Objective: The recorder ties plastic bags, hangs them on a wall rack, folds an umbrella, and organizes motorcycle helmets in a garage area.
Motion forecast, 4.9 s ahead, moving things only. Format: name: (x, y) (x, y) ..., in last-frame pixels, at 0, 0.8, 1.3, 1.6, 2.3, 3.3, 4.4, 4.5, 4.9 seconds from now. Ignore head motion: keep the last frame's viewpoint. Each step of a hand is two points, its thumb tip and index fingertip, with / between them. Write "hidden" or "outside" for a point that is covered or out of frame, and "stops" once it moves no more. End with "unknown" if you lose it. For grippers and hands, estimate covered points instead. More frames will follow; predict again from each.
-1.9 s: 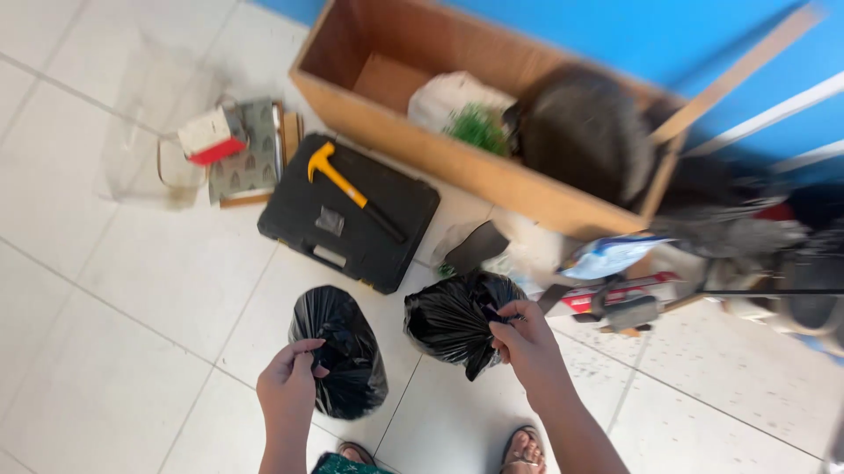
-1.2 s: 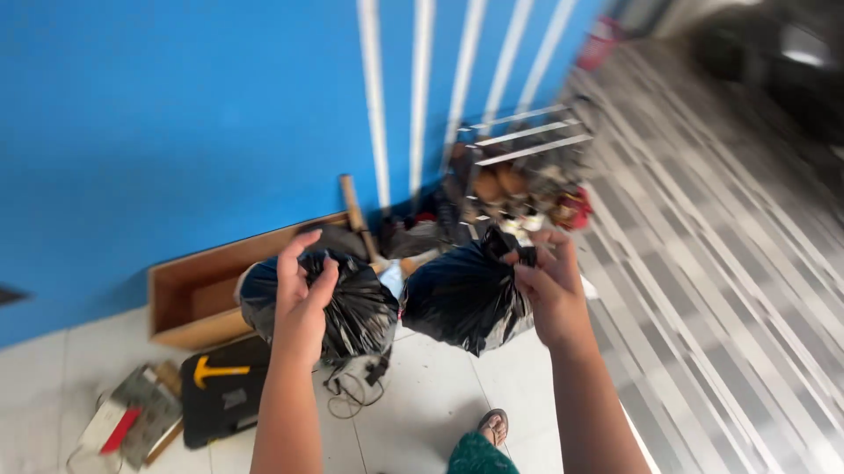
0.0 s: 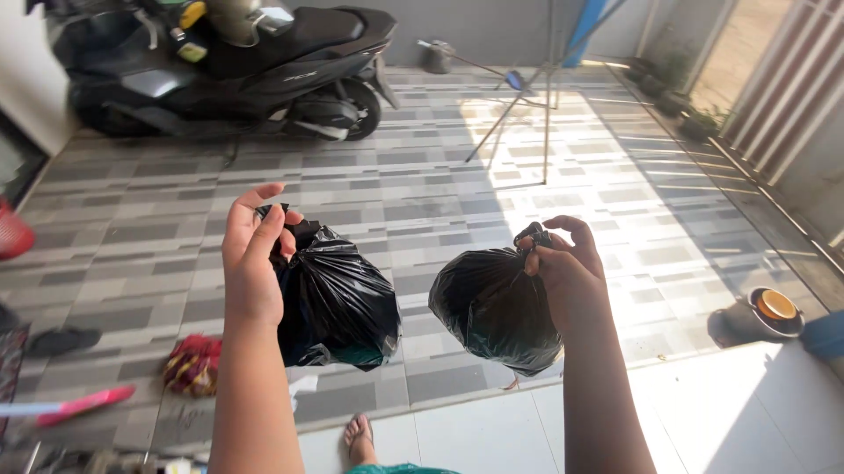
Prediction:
small black plastic bag: (332, 300) (400, 123) (429, 49) (430, 19) outside outside outside outside outside
large black plastic bag: (496, 307) (482, 141) (467, 62) (458, 26) outside outside outside outside outside
left hand: (281, 216)/(284, 196) (394, 59)/(390, 53) (417, 8)/(420, 7) outside outside outside outside outside outside
right hand: (546, 262)/(550, 231) (507, 105)/(511, 96) (483, 37)/(486, 32) (469, 6)/(470, 4) outside outside outside outside outside

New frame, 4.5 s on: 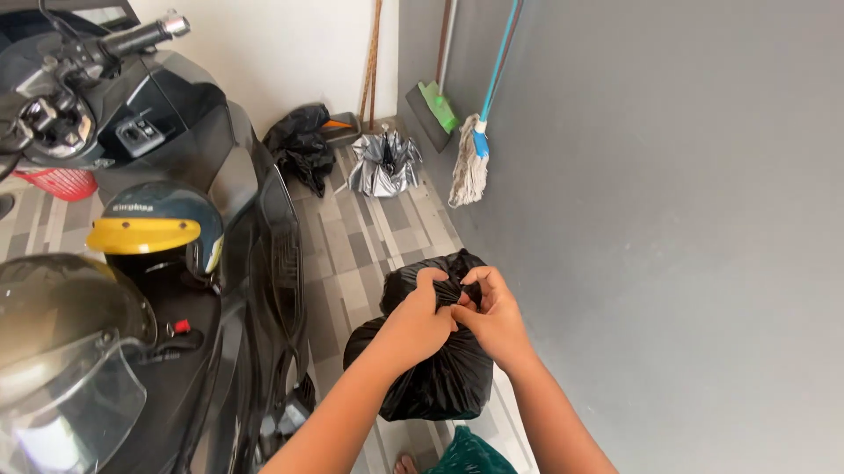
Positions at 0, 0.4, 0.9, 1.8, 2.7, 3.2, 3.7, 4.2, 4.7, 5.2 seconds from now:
small black plastic bag: (430, 373) (395, 207) (387, 19) outside outside outside outside outside outside outside
large black plastic bag: (419, 283) (459, 235) (458, 104) outside outside outside outside outside outside outside
left hand: (443, 310)/(436, 276) (398, 182)/(400, 165) (381, 37)/(393, 27) outside outside outside outside outside outside outside
right hand: (452, 309)/(463, 285) (461, 189)/(467, 173) (488, 85)/(484, 67) outside outside outside outside outside outside outside

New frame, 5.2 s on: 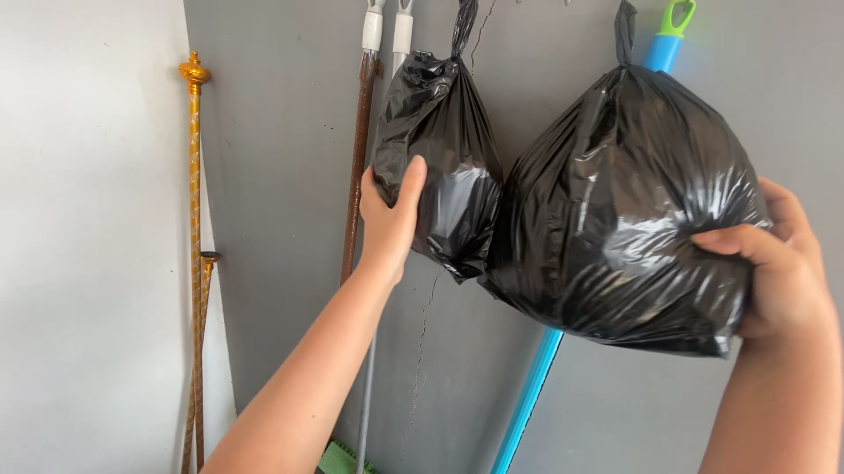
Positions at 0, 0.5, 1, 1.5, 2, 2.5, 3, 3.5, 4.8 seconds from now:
small black plastic bag: (442, 171) (440, 159) (428, 199) (428, 199) hidden hidden hidden hidden hidden
large black plastic bag: (626, 217) (635, 208) (572, 243) hidden hidden hidden hidden hidden hidden
left hand: (415, 164)/(369, 175) (471, 211)/(446, 170) (346, 327)/(353, 291) outside/(97, 464) outside outside outside outside outside
right hand: (715, 236)/(735, 177) (729, 237)/(775, 174) (495, 346)/(501, 316) (278, 424)/(269, 402) outside outside outside (250, 466)/(257, 448) outside

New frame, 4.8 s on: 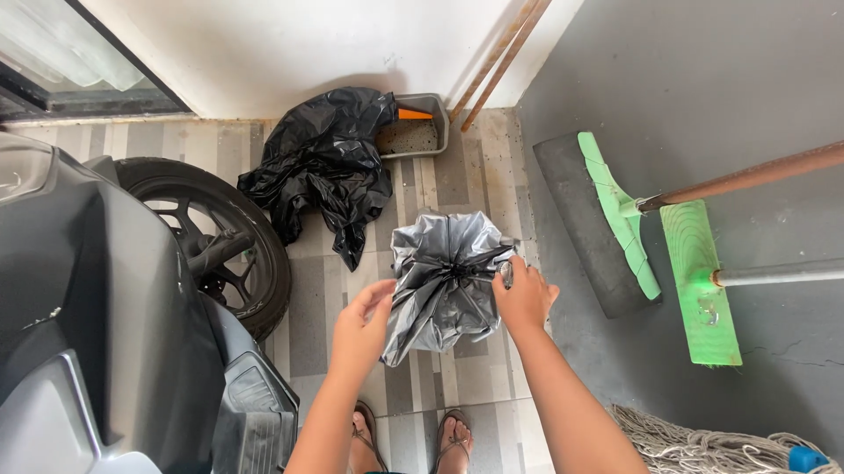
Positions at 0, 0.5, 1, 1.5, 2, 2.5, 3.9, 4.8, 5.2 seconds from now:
silver folding umbrella: (448, 279) (460, 283) (448, 282) (420, 267) (447, 290) (454, 289) (450, 277) (448, 291) (427, 247)
left hand: (388, 300)/(393, 284) (383, 296)/(387, 282) (370, 309)/(374, 298) (361, 310)/(366, 299) (378, 321)/(383, 311) (384, 330)/(389, 320) (373, 338)/(378, 329) (369, 319)/(375, 297) (633, 130)/(600, 71)
right hand: (498, 276)/(511, 261) (500, 287)/(510, 275) (514, 282)/(524, 266) (525, 296)/(536, 292) (520, 361)/(530, 366) (514, 338)/(522, 343) (512, 314)/(511, 316) (506, 221)/(506, 225) unknown

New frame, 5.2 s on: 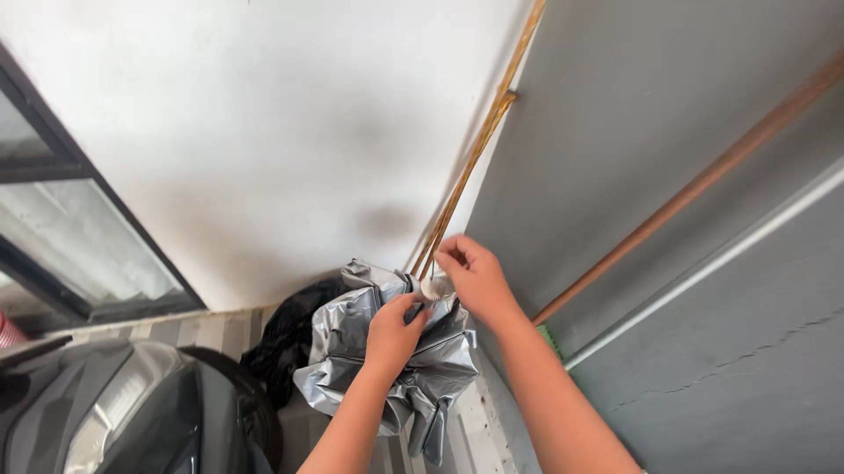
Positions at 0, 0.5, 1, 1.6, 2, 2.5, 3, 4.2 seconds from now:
silver folding umbrella: (389, 358) (455, 274) (543, 136) (586, 95) (576, 127) (518, 141) (453, 140) (394, 162)
left hand: (429, 311)/(422, 298) (530, 167)/(534, 156) outside outside outside outside (591, 83)/(592, 85) (461, 309)/(459, 303)
right hand: (439, 257)/(440, 258) (588, 76)/(586, 81) outside outside outside outside (614, 81)/(648, 64) (458, 320)/(461, 324)

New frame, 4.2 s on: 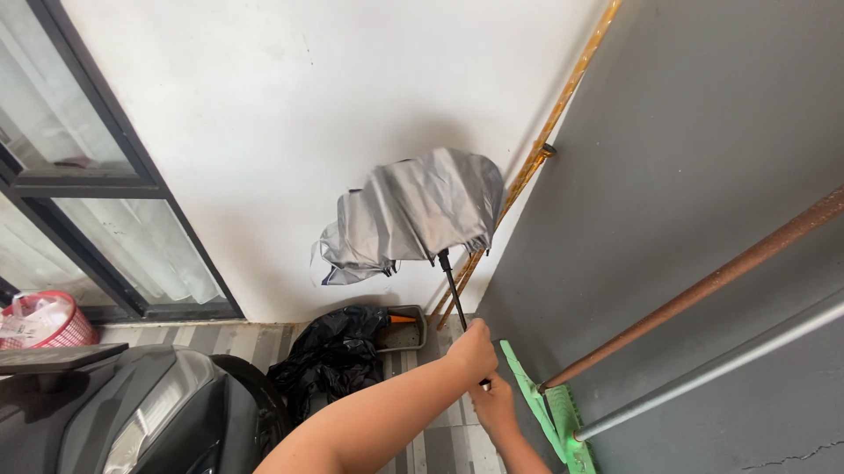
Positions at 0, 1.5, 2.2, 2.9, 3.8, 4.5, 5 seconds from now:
silver folding umbrella: (419, 213) (411, 252) (419, 261) (425, 260) (415, 267) (410, 267) (422, 251)
left hand: (471, 369)/(469, 362) (427, 400)/(426, 399) (437, 404)/(433, 406) (450, 398)/(448, 387) (447, 396)/(446, 387) (445, 386)/(448, 378) (444, 391)/(449, 378)
right hand: (467, 379)/(470, 383) (408, 437)/(401, 450) (420, 441)/(413, 452) (433, 440)/(430, 443) (429, 436)/(431, 449) (449, 446)/(451, 440) (433, 441)/(431, 444)

